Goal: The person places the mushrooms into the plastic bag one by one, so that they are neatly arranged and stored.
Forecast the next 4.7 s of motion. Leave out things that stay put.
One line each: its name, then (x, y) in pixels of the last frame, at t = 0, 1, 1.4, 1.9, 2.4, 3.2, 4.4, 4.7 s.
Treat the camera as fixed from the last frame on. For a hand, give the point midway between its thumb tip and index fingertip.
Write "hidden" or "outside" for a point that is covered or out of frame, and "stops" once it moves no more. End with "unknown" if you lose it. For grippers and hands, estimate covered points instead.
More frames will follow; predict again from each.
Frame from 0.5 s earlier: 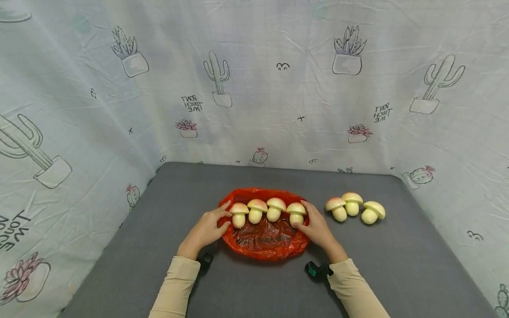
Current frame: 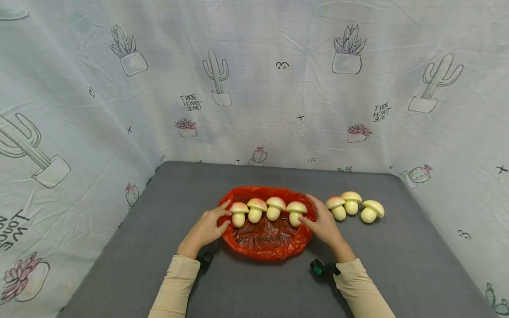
cream toy mushroom with pink cap: (371, 210) (371, 210) (371, 210) (372, 212) (371, 212) (374, 214) (358, 206) (344, 206)
right hand: (301, 208) (346, 207) (372, 204) (375, 208) (373, 210) (377, 213) (358, 206) (342, 205)

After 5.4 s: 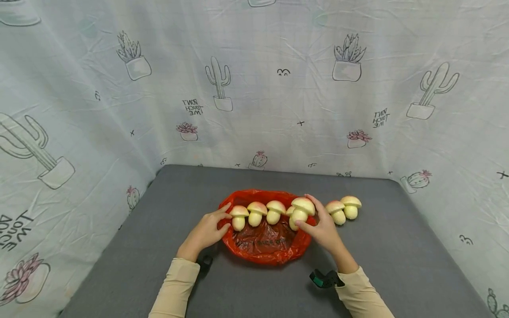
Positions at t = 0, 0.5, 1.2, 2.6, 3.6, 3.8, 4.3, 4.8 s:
cream toy mushroom with pink cap: (301, 210) (272, 218) (246, 235) stops
right hand: (300, 209) (267, 217) (242, 234) (270, 219) (355, 202) (358, 203) (352, 205) (358, 207)

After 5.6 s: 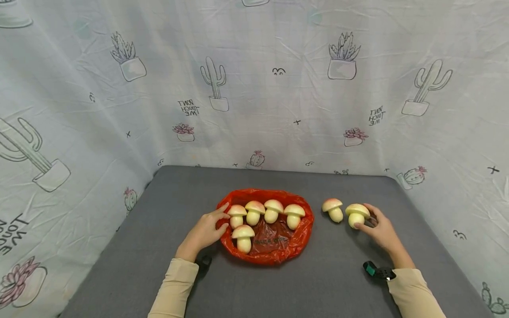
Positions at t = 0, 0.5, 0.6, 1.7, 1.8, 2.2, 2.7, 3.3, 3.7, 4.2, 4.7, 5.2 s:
cream toy mushroom with pink cap: (357, 216) (341, 216) (336, 216) (280, 229) (276, 229) (265, 232) stops
right hand: (359, 214) (342, 217) (337, 217) (278, 229) (275, 229) (263, 232) (262, 234) (264, 233) (279, 224) (307, 210) (331, 200) (335, 203)

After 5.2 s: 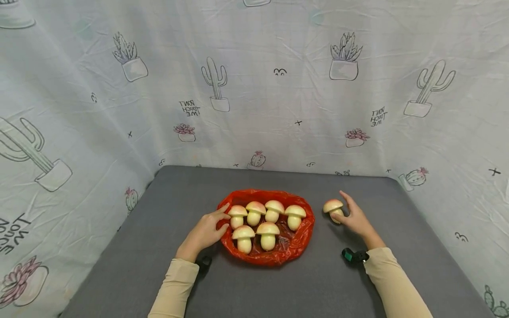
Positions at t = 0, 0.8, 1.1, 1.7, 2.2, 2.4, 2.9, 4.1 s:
cream toy mushroom with pink cap: (334, 210) (334, 210) (335, 212) (337, 214) (334, 213) (330, 214) (320, 218) (290, 231)
right hand: (335, 204) (332, 208) (333, 210) (335, 211) (333, 211) (328, 211) (317, 215) (286, 229)

